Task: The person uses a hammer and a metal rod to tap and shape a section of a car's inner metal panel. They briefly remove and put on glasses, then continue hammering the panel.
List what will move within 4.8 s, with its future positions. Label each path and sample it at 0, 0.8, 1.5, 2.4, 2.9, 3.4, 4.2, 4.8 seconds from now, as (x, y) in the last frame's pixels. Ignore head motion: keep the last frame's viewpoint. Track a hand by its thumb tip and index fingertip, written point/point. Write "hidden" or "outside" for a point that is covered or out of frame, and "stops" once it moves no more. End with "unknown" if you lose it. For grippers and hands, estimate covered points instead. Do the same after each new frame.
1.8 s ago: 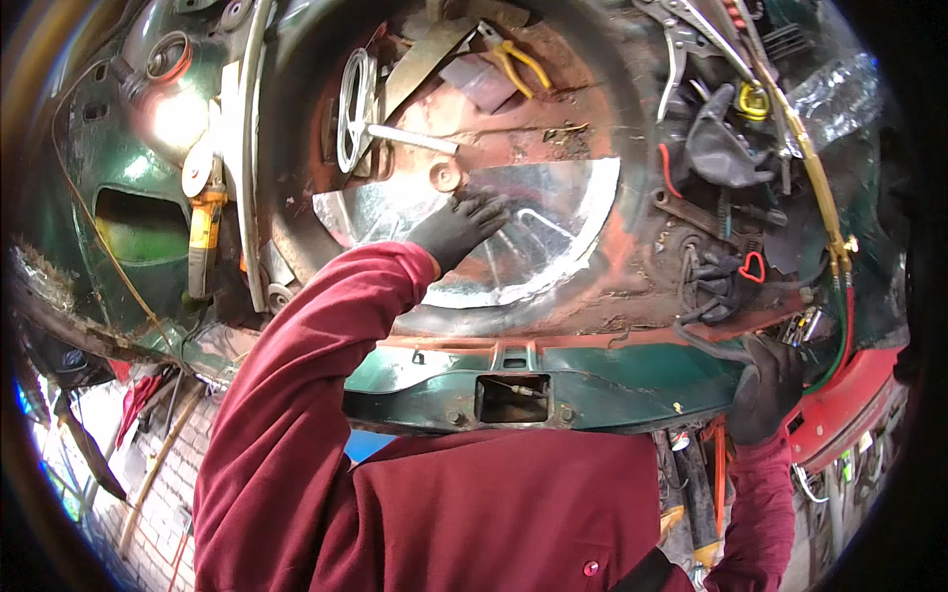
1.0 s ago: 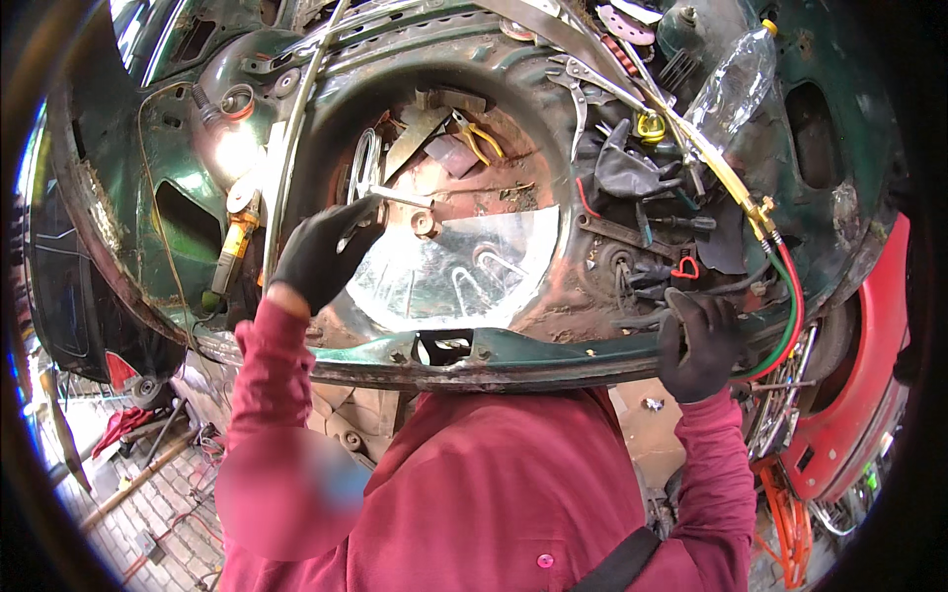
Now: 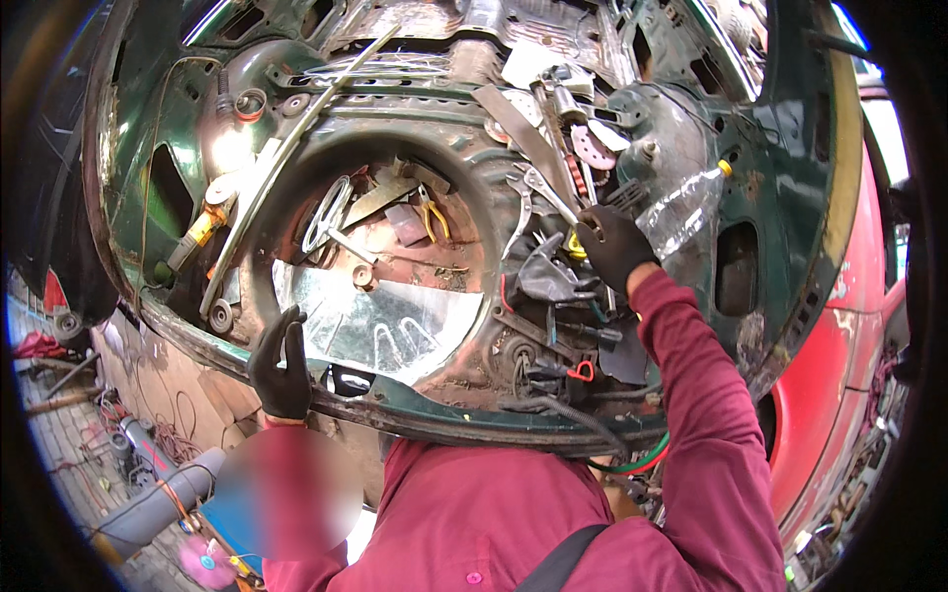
wooden-handled hammer: (550, 121) (550, 121) hidden (585, 128) (594, 117) (448, 289) (393, 352) (366, 330)
left hand: (293, 325)/(292, 307) (286, 337)/(287, 318) stops
right hand: (582, 229)/(587, 220) (541, 165)/(541, 148) (534, 108)/(548, 82) (544, 92)/(557, 85) (556, 70)/(553, 45) (470, 315)/(457, 288) (399, 388)/(393, 378) (365, 364)/(362, 325)

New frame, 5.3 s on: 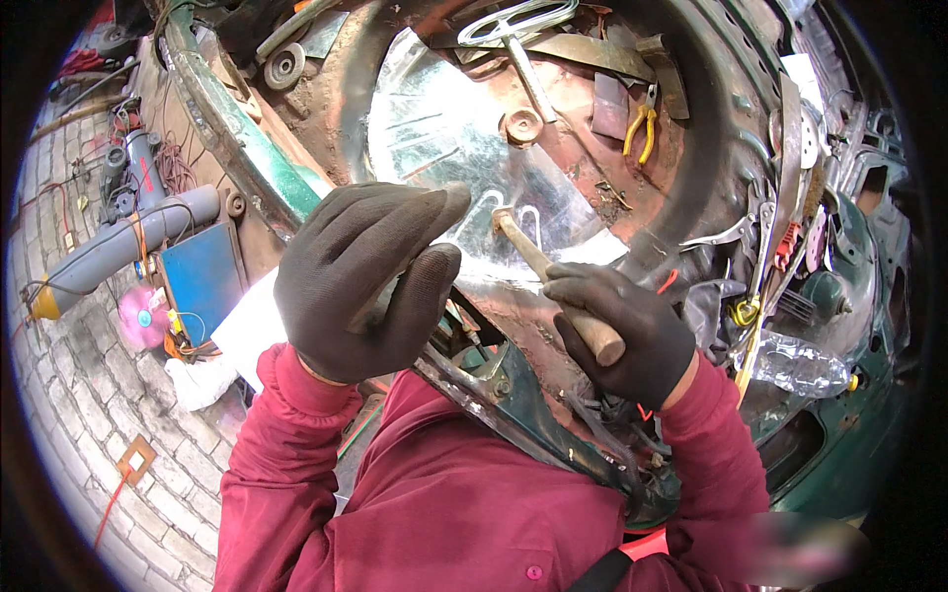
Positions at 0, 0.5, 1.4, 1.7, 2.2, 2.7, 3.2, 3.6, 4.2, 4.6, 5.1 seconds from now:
wooden-handled hammer: (548, 275) (526, 304) (544, 297) (543, 294) (545, 291) (542, 283) (539, 277) (541, 280) (543, 277) stops
left hand: (442, 246)/(450, 196) (432, 251)/(447, 198) (505, 385)/(544, 334) (508, 390)/(539, 338) (516, 390)/(539, 338) (521, 394)/(535, 344) (511, 390)/(530, 342) (520, 393)/(526, 345) (526, 393)/(528, 346) (532, 392)/(543, 343) (534, 384)/(543, 337)
right hand: (562, 330)/(557, 289) (544, 384)/(536, 316) (552, 399)/(565, 332) (620, 477)/(650, 435) (617, 486)/(645, 461) (610, 492)/(638, 468) (611, 494)/(638, 469) (609, 494)/(637, 470) (610, 494)/(637, 470) (618, 492)/(640, 469) (621, 492)/(639, 468)

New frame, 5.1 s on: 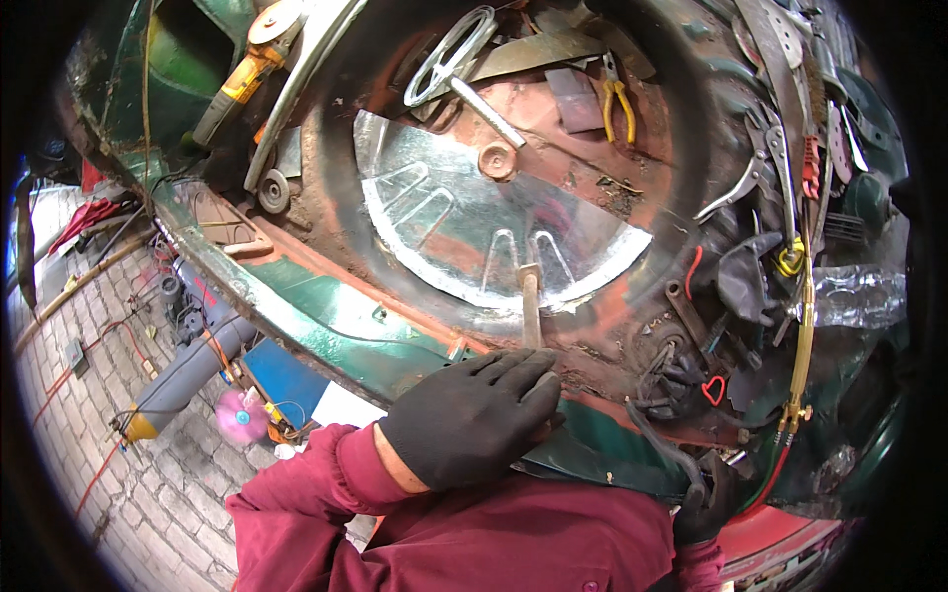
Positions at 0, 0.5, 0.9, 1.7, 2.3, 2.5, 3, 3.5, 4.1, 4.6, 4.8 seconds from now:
wooden-handled hammer: (530, 323) (546, 329) (554, 342) (569, 359) (568, 355) stops
left hand: (553, 426)/(549, 383) (535, 424)/(549, 380) (530, 422)/(549, 378) (540, 418)/(548, 377) (539, 415)/(550, 371) (538, 419)/(551, 372) (535, 421)/(552, 371) (541, 418)/(555, 374) (536, 413)/(560, 370) stops

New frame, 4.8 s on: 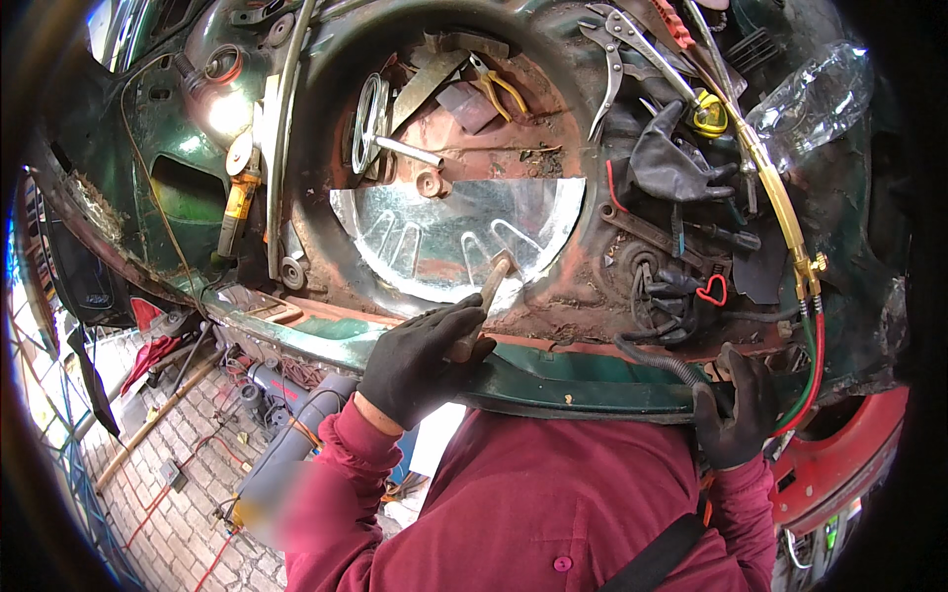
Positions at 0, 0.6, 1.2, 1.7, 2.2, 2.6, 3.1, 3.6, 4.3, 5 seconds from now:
wooden-handled hammer: (484, 297) (484, 296) (483, 296) (475, 312) (441, 295) (244, 517) (330, 555) (404, 540) (400, 459) (324, 400)
left hand: (482, 361)/(483, 311) (489, 361)/(480, 315) (489, 361)/(481, 314) (493, 345)/(485, 309) (465, 303)/(453, 285) (211, 528)/(212, 512) outside (393, 525)/(394, 527) (394, 454)/(401, 455) (322, 393)/(331, 396)
right hand: (702, 389)/(733, 347) (702, 390)/(732, 347) (704, 388)/(734, 346) (711, 375)/(736, 339) (731, 355)/(754, 329) (745, 336)/(763, 305) (737, 321)/(756, 283) (352, 468)/(348, 468) (345, 278)/(306, 249) (351, 301)/(335, 276)

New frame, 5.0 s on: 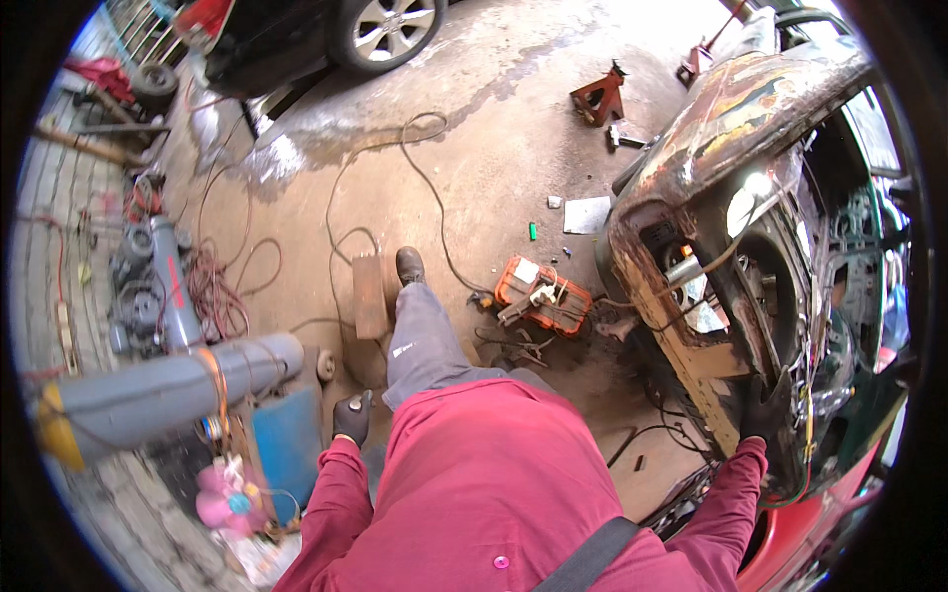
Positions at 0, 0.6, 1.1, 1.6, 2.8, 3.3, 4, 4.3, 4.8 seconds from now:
wooden-handled hammer: (357, 404) (305, 194) (380, 99) (475, 16) (647, 30) (636, 35) (625, 23) (613, 2) (591, 10)
metal-handled sledgehammer: (628, 139) (628, 139) (628, 139) (628, 139) (628, 139) (632, 147) (640, 65) (647, 20) (607, 25)
left hand: (368, 394)/(370, 405) (323, 186)/(319, 198) (398, 97)/(398, 103) (490, 20)/(489, 23) (641, 10)/(639, 20) (631, 8)/(628, 16) (636, 31)/(636, 33) (613, 7)/(632, 19) (580, 12)/(590, 16)
right hand: (758, 378)/(787, 366) (554, 358)/(564, 367) (526, 221)/(538, 238) (601, 75)/(608, 91) (611, 141)/(622, 144) (602, 146)/(613, 146) (628, 63)/(633, 75) (633, 20)/(637, 31) (584, 10)/(606, 32)

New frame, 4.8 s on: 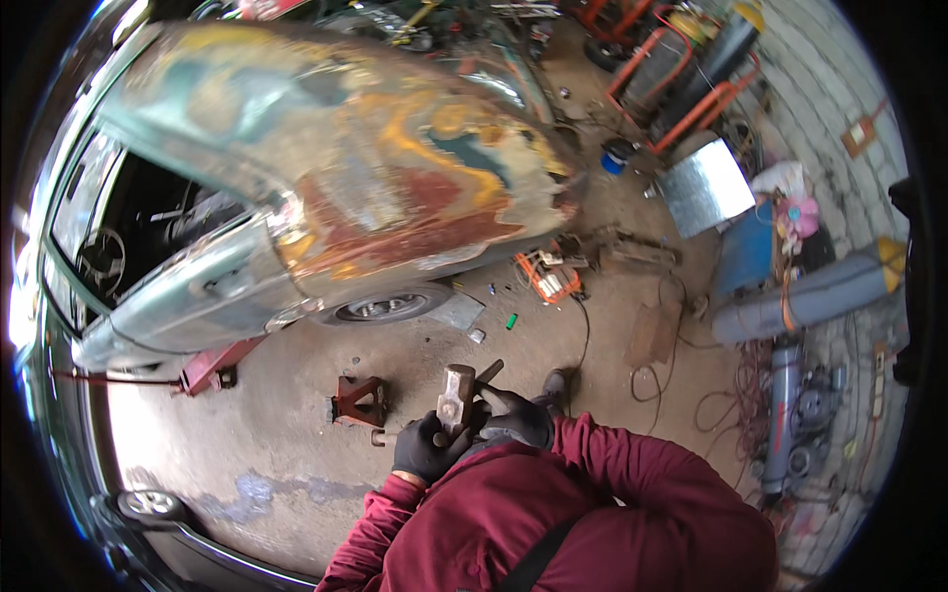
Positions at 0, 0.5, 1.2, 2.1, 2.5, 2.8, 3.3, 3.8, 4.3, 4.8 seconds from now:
wooden-handled hammer: (441, 437) (650, 336) (661, 185) (676, 97) (613, 63) (595, 32) outside outside (477, 24) hidden
metal-handled sledgehammer: (464, 394) (645, 337) hidden (725, 245) (696, 179) (655, 88) outside outside (429, 63) (425, 101)
left hand: (471, 433)/(445, 431) (678, 340)/(659, 332) (672, 175)/(669, 194) (677, 66)/(656, 73) (609, 54)/(608, 63) (593, 22)/(596, 37) outside outside (470, 16)/(470, 24) (469, 91)/(465, 100)
right hand: (477, 427)/(458, 393) (644, 351)/(640, 345) (686, 399)/(685, 407) (724, 257)/(723, 265) (701, 198)/(704, 204) (662, 102)/(661, 104) outside outside (445, 37)/(431, 45) (438, 80)/(426, 91)

